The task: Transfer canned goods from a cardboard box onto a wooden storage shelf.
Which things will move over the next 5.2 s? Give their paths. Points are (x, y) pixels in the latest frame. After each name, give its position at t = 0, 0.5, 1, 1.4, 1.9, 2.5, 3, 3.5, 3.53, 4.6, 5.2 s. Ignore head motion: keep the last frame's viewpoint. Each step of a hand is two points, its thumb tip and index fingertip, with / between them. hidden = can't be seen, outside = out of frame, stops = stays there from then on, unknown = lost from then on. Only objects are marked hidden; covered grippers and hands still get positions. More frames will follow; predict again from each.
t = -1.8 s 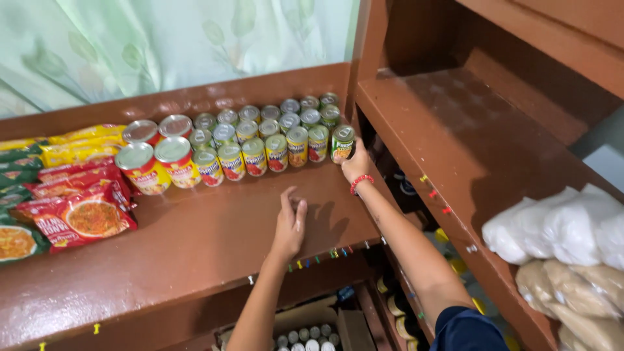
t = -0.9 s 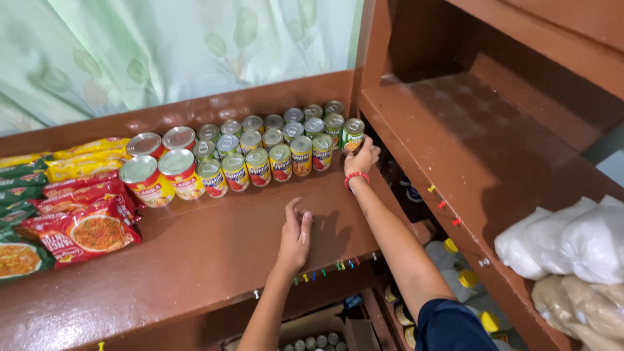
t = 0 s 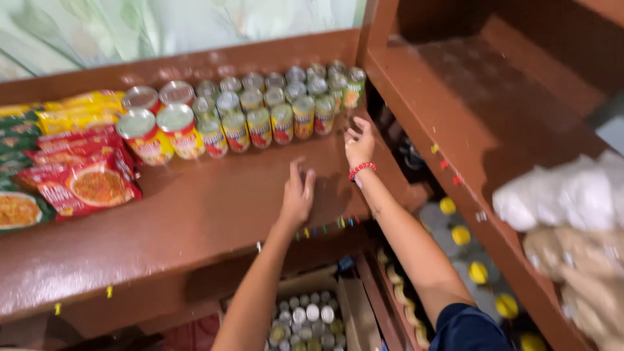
yellow Argentina can: hidden hidden hidden outside outside outside outside (269, 350) (269, 348) outside outside
orange-yellow Argentina can: hidden hidden (288, 338) (288, 338) (288, 338) (288, 338) (288, 338) (288, 338) (288, 338) (298, 339) outside
left hand: (311, 171)/(304, 159) (302, 316)/(310, 310) outside outside outside (254, 350)/(256, 343) outside/(255, 342) outside/(254, 344) outside/(254, 342) outside/(252, 350) outside
right hand: (349, 133)/(358, 119) (364, 294)/(361, 289) outside outside (299, 344)/(301, 337) (276, 337)/(271, 327) (275, 344)/(271, 336) outside/(268, 347) outside/(268, 345) (298, 347)/(300, 341) outside

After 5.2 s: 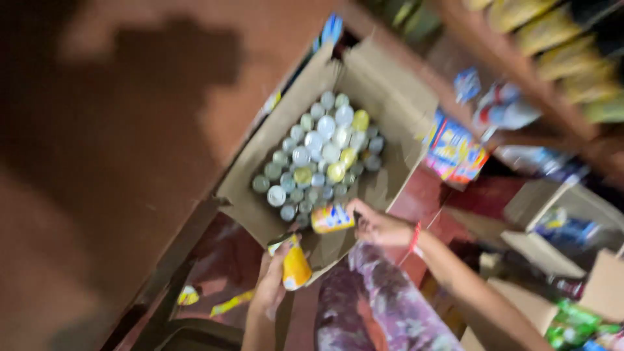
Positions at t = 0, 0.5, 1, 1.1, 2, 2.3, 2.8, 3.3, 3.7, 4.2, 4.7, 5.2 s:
yellow Argentina can: (293, 263) (305, 294) hidden hidden hidden hidden hidden hidden hidden hidden hidden hidden
orange-yellow Argentina can: (332, 217) (370, 259) hidden hidden hidden outside outside hidden hidden hidden hidden hidden
left hand: (288, 241)/(296, 230) (282, 227)/(313, 224) outside unknown
right hand: (356, 236)/(349, 220) (374, 267)/(380, 238) unknown

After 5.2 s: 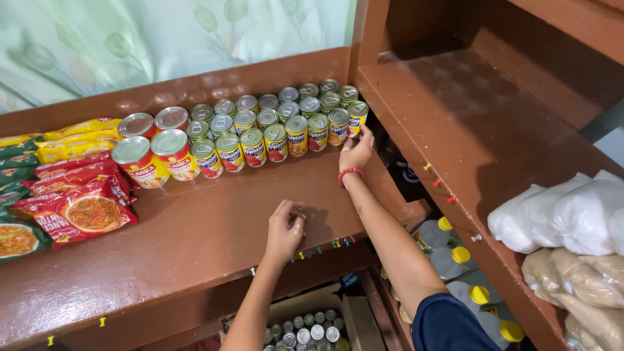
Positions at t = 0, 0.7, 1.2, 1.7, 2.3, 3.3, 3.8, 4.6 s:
yellow Argentina can: (357, 118) (367, 135) stops
left hand: (300, 219)/(305, 210) (309, 219)/(313, 213) outside outside outside outside outside outside
right hand: (348, 140)/(362, 125) (343, 190)/(349, 172) outside outside outside outside outside outside

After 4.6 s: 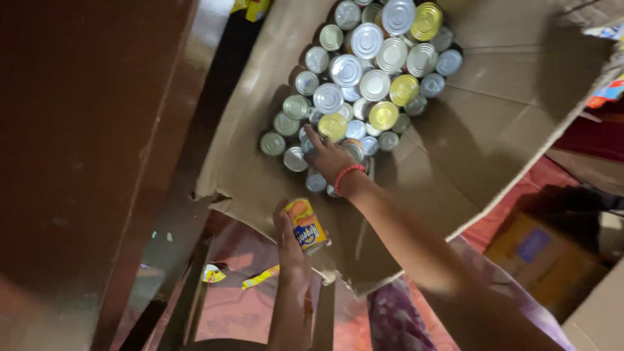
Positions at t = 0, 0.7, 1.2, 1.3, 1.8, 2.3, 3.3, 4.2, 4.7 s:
orange-yellow Argentina can: (305, 225) (302, 267) hidden hidden hidden hidden hidden hidden hidden
white can with green-marked lid: (310, 145) (350, 191) hidden hidden hidden hidden hidden hidden hidden
left hand: (281, 213)/(290, 199) (272, 238)/(290, 223) unknown
right hand: (309, 166)/(306, 161) (370, 231)/(362, 230) unknown

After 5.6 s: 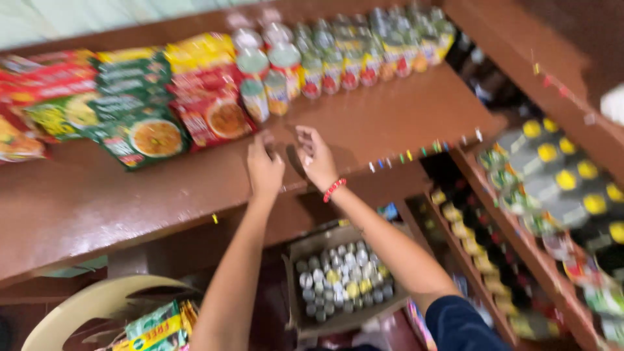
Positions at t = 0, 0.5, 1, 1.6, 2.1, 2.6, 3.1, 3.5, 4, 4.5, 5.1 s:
dark green Lucky 7 can: hidden hidden (346, 241) (346, 241) (343, 241) (354, 258) (359, 264) (359, 268) (380, 269) (405, 244) (377, 140)
white and yellow can: hidden hidden (338, 274) (338, 274) (338, 274) (338, 274) (342, 265) (339, 276) (352, 273) (367, 249) (329, 188)
left hand: (271, 151)/(267, 132) (335, 268)/(343, 261) (326, 315)/(330, 310) (342, 278)/(338, 265) (344, 252)/(343, 238) (356, 266)/(352, 263) (346, 272)/(344, 265) (343, 280)/(334, 275) (349, 278)/(344, 267) (363, 244)/(356, 228) (329, 187)/(314, 163)
right hand: (300, 155)/(300, 131) (393, 263)/(388, 257) (369, 307)/(363, 298) (364, 279)/(360, 275) (365, 267)/(361, 263) (362, 260)/(367, 256) (365, 266)/(370, 260) (363, 276)/(370, 273) (382, 287)/(387, 275) (401, 258)/(405, 241) (367, 151)/(380, 122)

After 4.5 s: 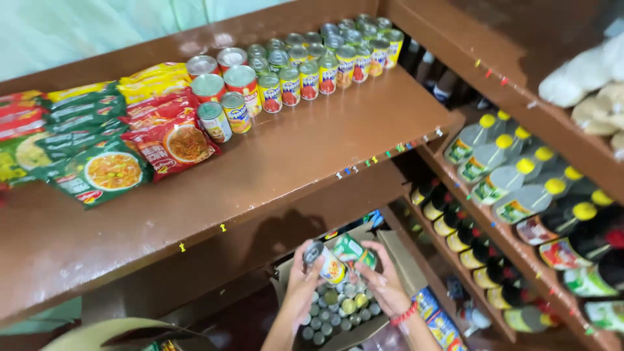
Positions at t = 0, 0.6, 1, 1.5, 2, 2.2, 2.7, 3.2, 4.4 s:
dark green Lucky 7 can: (354, 253) (306, 153) (258, 114) (246, 104) (242, 97) (242, 97) (242, 97) (242, 97) hidden
white and yellow can: (325, 263) (267, 209) (217, 181) (218, 162) (248, 146) (270, 130) (272, 100) (272, 92) hidden
left hand: (320, 259)/(314, 243) (266, 207)/(250, 184) (219, 178)/(207, 157) (218, 158)/(211, 139) (257, 146)/(246, 119) (266, 129)/(255, 110) (269, 128)/(254, 109) (263, 125)/(253, 104) (364, 316)/(366, 304)
right hand: (359, 266)/(363, 248) (304, 164)/(312, 134) (253, 121)/(265, 101) (254, 116)/(259, 94) (248, 165)/(243, 123) (269, 146)/(275, 111) (267, 112)/(280, 87) (270, 111)/(291, 80) (384, 293)/(369, 291)

